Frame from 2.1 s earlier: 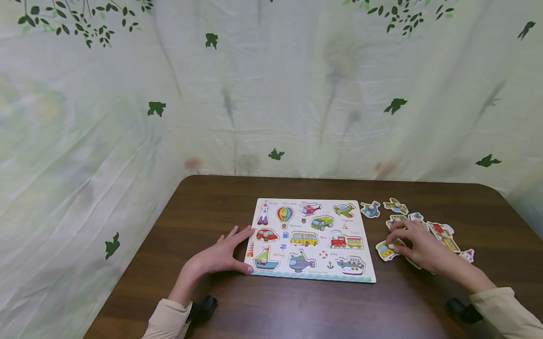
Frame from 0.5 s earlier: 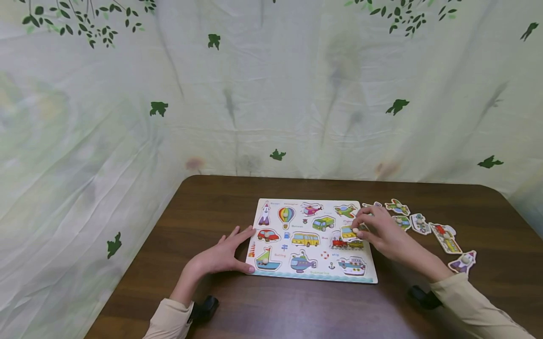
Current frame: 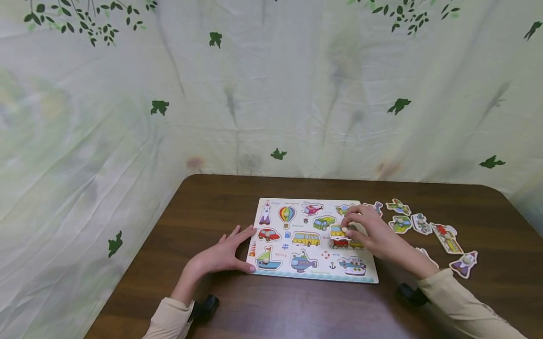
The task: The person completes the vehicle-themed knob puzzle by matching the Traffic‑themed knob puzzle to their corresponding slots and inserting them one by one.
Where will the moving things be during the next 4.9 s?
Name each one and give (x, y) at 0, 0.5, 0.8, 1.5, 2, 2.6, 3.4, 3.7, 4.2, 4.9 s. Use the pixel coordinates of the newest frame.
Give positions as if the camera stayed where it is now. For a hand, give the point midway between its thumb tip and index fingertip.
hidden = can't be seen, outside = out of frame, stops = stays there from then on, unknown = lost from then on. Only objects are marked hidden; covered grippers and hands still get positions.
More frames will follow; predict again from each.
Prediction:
yellow bus puzzle piece: (341, 232) (327, 234) (320, 236) (309, 239) stops
right hand: (336, 232) (323, 234) (316, 236) (304, 238) (297, 239) (296, 240) (300, 238) (312, 229) (334, 222) (362, 212)

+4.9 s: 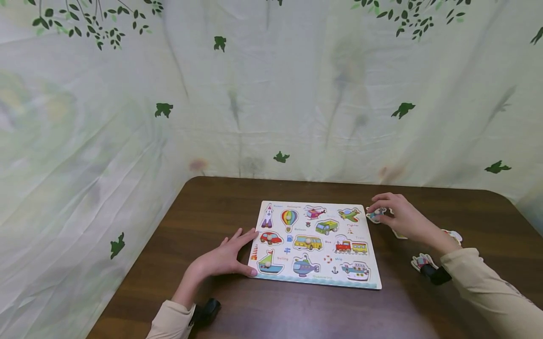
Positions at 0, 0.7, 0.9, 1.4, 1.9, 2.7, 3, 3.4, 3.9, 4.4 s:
blue submarine puzzle piece: (377, 216) (376, 216) (376, 216) (376, 216) (378, 216) (375, 218) (370, 220) (364, 225) (356, 234) (345, 243)
right hand: (365, 216) (368, 214) (368, 214) (369, 214) (371, 214) (368, 215) (364, 218) (359, 225) (351, 235) (340, 243)

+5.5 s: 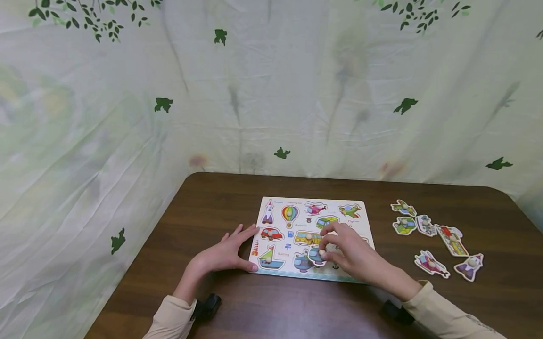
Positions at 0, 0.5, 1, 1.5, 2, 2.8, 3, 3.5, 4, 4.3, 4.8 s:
blue submarine puzzle piece: (319, 255) (310, 261) (304, 262) stops
right hand: (313, 255) (304, 259) (297, 260) (297, 262) (298, 260) (351, 232) (365, 226) (388, 219) (397, 219) (395, 223) (394, 224)

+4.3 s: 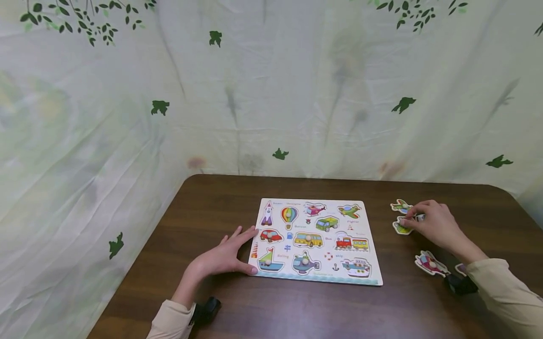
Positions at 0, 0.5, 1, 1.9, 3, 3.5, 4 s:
green truck puzzle piece: (405, 225) (406, 225) (403, 223) (382, 216) (349, 215) (335, 220) (327, 222)
right hand: (395, 223) (394, 224) (393, 224) (374, 217) (342, 217) (330, 220) (322, 223)

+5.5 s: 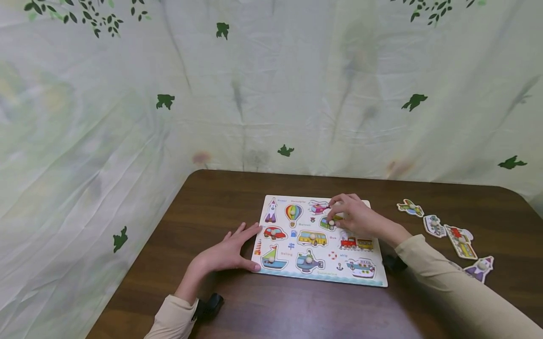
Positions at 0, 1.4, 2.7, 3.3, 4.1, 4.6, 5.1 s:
green and yellow airplane puzzle piece: (410, 207) (410, 207) (411, 206) (407, 206) (391, 207) (372, 207) (360, 209)
right hand: (324, 223) (396, 200) (400, 206) (399, 205) (384, 205) (365, 205) (352, 206)

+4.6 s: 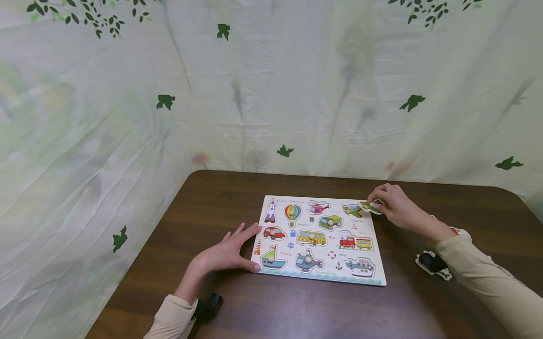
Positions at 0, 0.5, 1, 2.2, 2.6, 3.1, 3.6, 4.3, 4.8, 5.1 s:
green and yellow airplane puzzle piece: (371, 207) (359, 209) stops
right hand: (363, 205) (351, 206) (345, 210) (360, 206) (375, 213) (394, 230) (415, 251) (423, 265) (424, 264) (419, 259)

